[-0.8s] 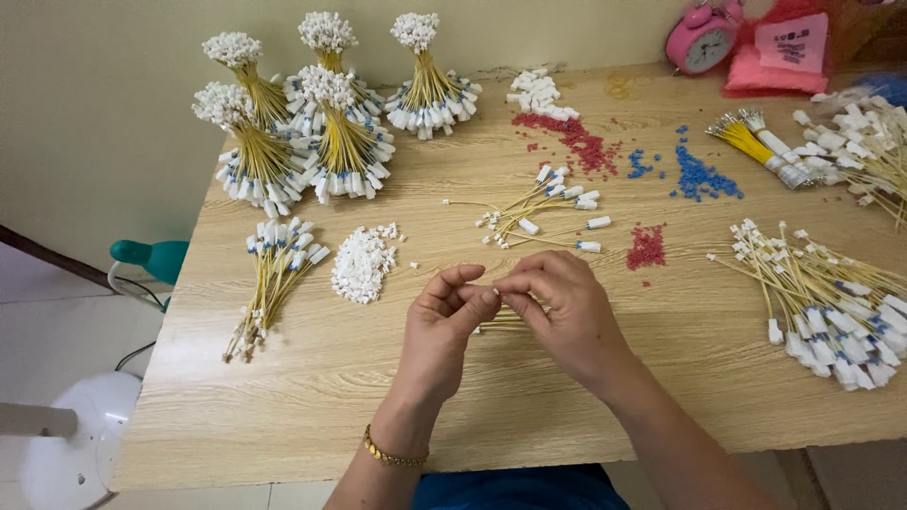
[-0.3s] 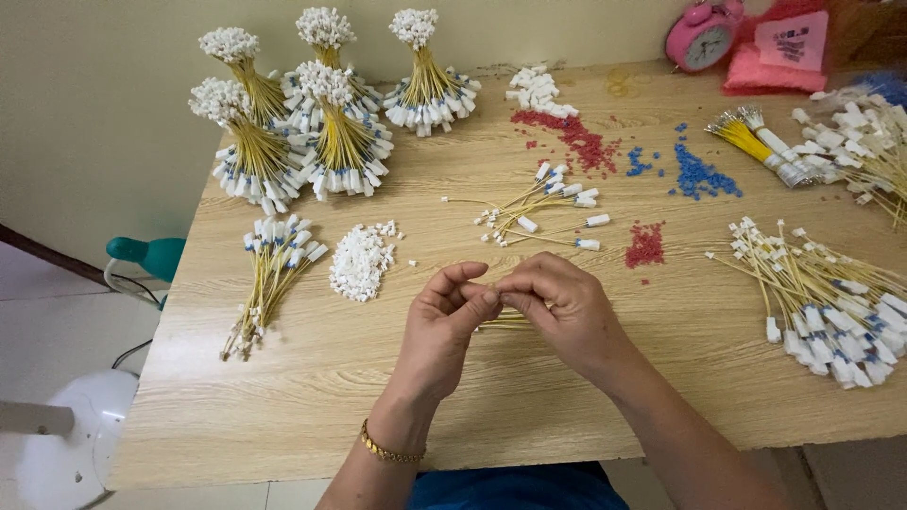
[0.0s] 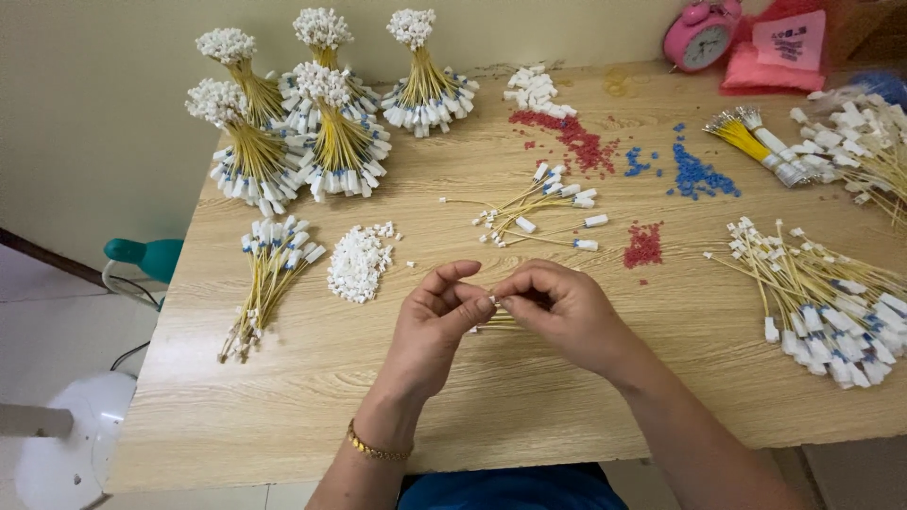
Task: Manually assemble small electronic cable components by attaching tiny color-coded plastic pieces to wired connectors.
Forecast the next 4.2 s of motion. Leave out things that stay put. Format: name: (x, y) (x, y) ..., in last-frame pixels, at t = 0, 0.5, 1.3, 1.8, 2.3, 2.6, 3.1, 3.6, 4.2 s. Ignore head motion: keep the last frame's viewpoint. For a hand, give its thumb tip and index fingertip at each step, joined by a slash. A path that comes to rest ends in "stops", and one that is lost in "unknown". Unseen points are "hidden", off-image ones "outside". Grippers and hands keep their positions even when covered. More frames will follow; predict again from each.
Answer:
yellow wire with white connectors: (497, 300) (481, 278) (520, 291) (520, 291) (520, 291) (520, 291) hidden hidden hidden
yellow wire with white connectors: (544, 241) (544, 241) (544, 241) (544, 241) (540, 235) (543, 241) (512, 223) (490, 231) (490, 241)
left hand: (482, 300)/(476, 268) (459, 294)/(458, 276) (484, 213)/(479, 213) (468, 204)/(466, 196) (484, 234)/(483, 226) (478, 234)/(481, 225) (474, 231)/(479, 223) (479, 239)/(475, 220) (482, 242)/(480, 220)
right hand: (508, 304)/(500, 299) (496, 283)/(494, 271) (655, 292)/(660, 286) (615, 249)/(622, 245) (575, 230)/(581, 231) (581, 230)/(586, 232) (519, 224)/(517, 217) (500, 235)/(495, 226) (494, 244)/(493, 236)

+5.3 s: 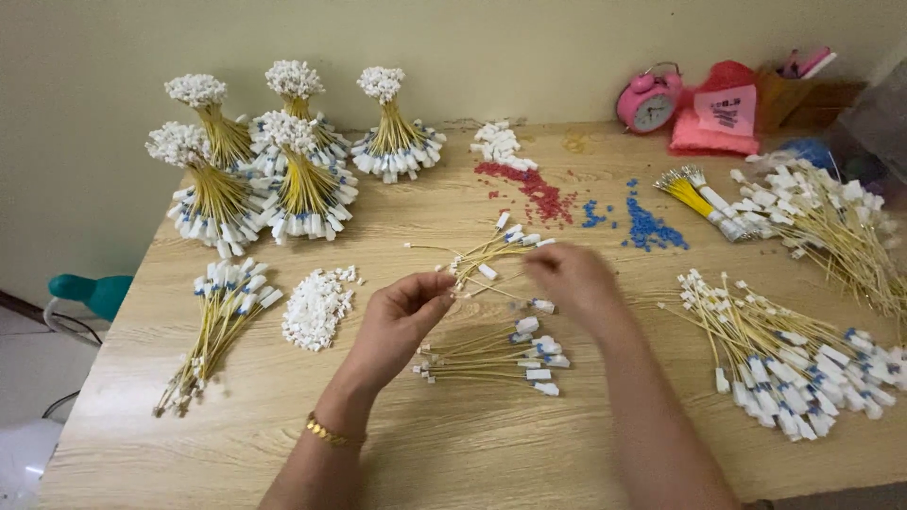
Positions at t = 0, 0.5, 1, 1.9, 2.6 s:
yellow wire with white connectors: hidden hidden (470, 256) (481, 247) (440, 251)
left hand: (447, 298)/(454, 281) (425, 318)/(430, 313) (456, 262)/(455, 256) (456, 252)/(451, 245) (412, 241)/(414, 231)
right hand: (524, 273)/(523, 269) (559, 263)/(567, 266) (566, 256)/(578, 253) (551, 246)/(547, 241) (474, 258)/(469, 250)

